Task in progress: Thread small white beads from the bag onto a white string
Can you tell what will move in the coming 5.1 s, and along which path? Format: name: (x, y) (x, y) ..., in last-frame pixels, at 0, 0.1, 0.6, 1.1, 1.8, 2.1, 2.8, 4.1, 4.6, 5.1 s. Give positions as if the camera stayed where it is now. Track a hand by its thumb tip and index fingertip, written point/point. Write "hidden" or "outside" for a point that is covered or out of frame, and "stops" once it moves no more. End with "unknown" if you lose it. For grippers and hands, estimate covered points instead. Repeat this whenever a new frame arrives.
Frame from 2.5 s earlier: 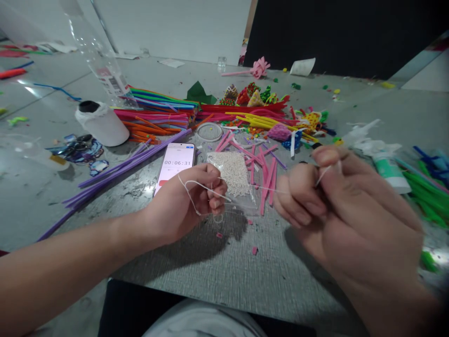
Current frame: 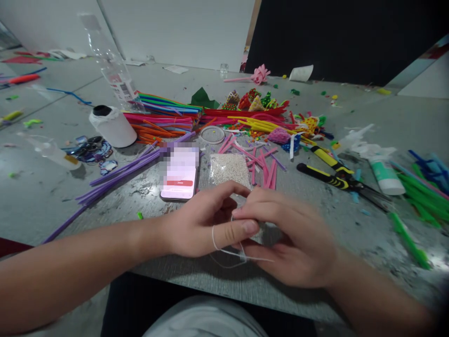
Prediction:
white string: (232, 251) (230, 253) (216, 232) (217, 222) (219, 215) (218, 216) (228, 233) (212, 209) (211, 210) (213, 223)
left hand: (261, 230)/(255, 207) (256, 241)/(254, 212) (250, 237)/(258, 207) (249, 196)/(240, 215) (247, 194)/(242, 211) (245, 197)/(242, 214) (259, 200)/(242, 228) (241, 185)/(231, 206) (241, 194)/(231, 212) (239, 199)/(230, 222)
right hand: (238, 240)/(235, 220) (242, 237)/(236, 220) (244, 225)/(241, 222) (262, 193)/(267, 183) (252, 189)/(253, 197) (254, 187)/(260, 184) (254, 205)/(252, 212) (245, 203)/(239, 207) (241, 203)/(236, 202) (245, 190)/(241, 194)

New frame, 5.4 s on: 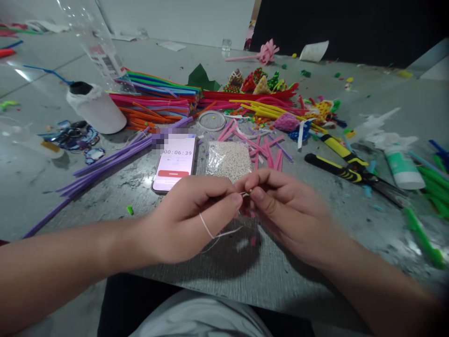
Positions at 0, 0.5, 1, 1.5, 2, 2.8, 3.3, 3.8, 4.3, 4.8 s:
white string: (213, 236) (216, 242) (217, 241) (219, 241) (218, 238) (218, 238) (218, 236) (210, 225) (205, 214) (204, 209)
left hand: (242, 196)/(234, 225) (244, 200)/(227, 231) (239, 204)/(232, 229) (239, 205)/(237, 230) (238, 201)/(222, 226) (238, 201)/(221, 226) (233, 202)/(219, 224) (237, 198)/(222, 225) (240, 195)/(225, 217) (242, 201)/(219, 218)

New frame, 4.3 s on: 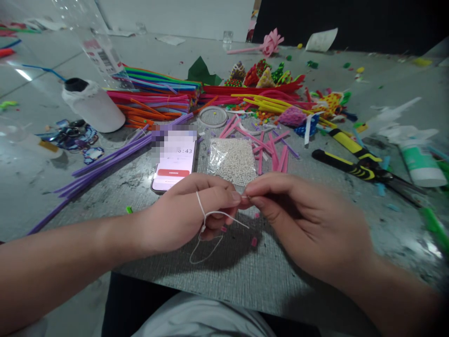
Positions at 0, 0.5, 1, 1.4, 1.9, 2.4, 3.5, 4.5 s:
white string: (206, 216) (205, 211) (206, 210) (206, 209) (206, 207) (206, 205) (212, 221) (216, 253)
left hand: (244, 196)/(228, 220) (246, 202)/(221, 221) (246, 199)/(223, 216) (245, 199)/(220, 220) (245, 198)/(219, 218) (243, 195)/(222, 217) (246, 196)/(233, 222) (237, 213)/(228, 232)
right hand: (253, 198)/(246, 198) (254, 198)/(246, 199) (254, 197)/(246, 198) (256, 197)/(247, 198) (255, 198)/(247, 198) (252, 199)/(244, 198) (251, 198)/(243, 197) (247, 204)/(253, 195)

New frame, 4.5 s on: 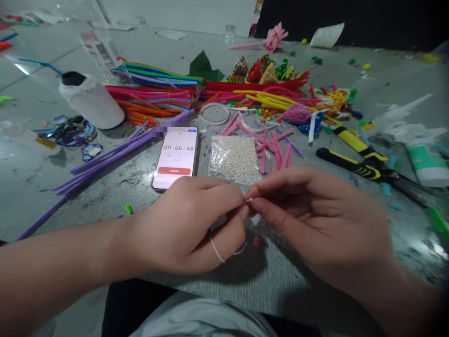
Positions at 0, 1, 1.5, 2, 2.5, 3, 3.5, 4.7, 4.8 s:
small white bead: (250, 199) (248, 201) (248, 201) (247, 202) (247, 203) (248, 205) (248, 205) (245, 208) (245, 208)
left hand: (241, 213)/(231, 233) (235, 214)/(225, 232) (234, 216)/(224, 233) (235, 216)/(225, 232) (233, 219)/(226, 235) (233, 224)/(227, 241) (236, 224)/(228, 239) (236, 218)/(222, 233) (235, 218)/(221, 233)
right hand: (250, 204)/(258, 194) (247, 204)/(251, 198) (248, 207)/(249, 200) (252, 208)/(247, 203) (252, 207)/(246, 203) (251, 208)/(246, 204) stops

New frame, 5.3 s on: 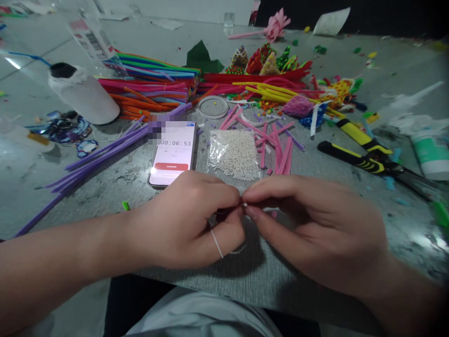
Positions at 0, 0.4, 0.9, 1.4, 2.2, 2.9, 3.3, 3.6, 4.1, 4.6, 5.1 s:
white string: (218, 247) (215, 245) (213, 240) (221, 214) (224, 225) (218, 224) (210, 227) (211, 229) (210, 232) (214, 239) (214, 240)
small white bead: (246, 205) (255, 190) hidden hidden hidden (278, 162) (271, 177) (267, 183) (257, 191) stops
left hand: (233, 215)/(219, 230) (243, 205)/(217, 226) (274, 211)/(250, 244) (270, 168)/(251, 197) (276, 189)/(249, 210) (248, 181)/(238, 208) (239, 184)/(230, 217) (238, 186)/(225, 220) (245, 188)/(225, 223) (242, 193)/(223, 227) (240, 194)/(225, 224)
right hand: (252, 208)/(244, 205) (256, 191)/(254, 189) (268, 202)/(267, 209) (268, 194)/(260, 199) (271, 185)/(272, 197) (276, 156)/(271, 159) (267, 179)/(270, 166) (263, 184)/(267, 175) (256, 190)/(248, 186) (255, 192)/(245, 183) (251, 191)/(246, 181)

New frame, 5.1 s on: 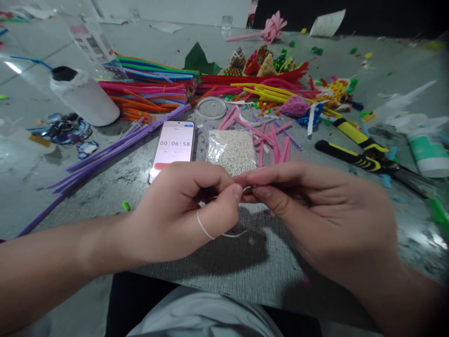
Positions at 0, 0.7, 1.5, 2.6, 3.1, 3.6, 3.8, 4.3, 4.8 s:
white string: (212, 237) (209, 239) (210, 238) (215, 231) (216, 218) (214, 213) (213, 219) (212, 218) (220, 192)
small white bead: (252, 187) (252, 188) (250, 190) (247, 190) (243, 184) (245, 191) hidden hidden hidden
left hand: (238, 192)/(223, 221) (240, 194)/(227, 222) (239, 196)/(225, 220) (239, 195)/(222, 221) (245, 181)/(237, 210) (251, 185)/(241, 207) (255, 193)/(243, 213) (251, 197)/(243, 208) (228, 180)/(226, 187)
right hand: (248, 188)/(243, 178) (245, 188)/(242, 179) (246, 188)/(241, 180) (252, 187)/(240, 186) (246, 187)/(241, 186) (249, 194)/(250, 201) (254, 193)/(252, 201) (255, 195)/(256, 197) (285, 182)/(315, 182)

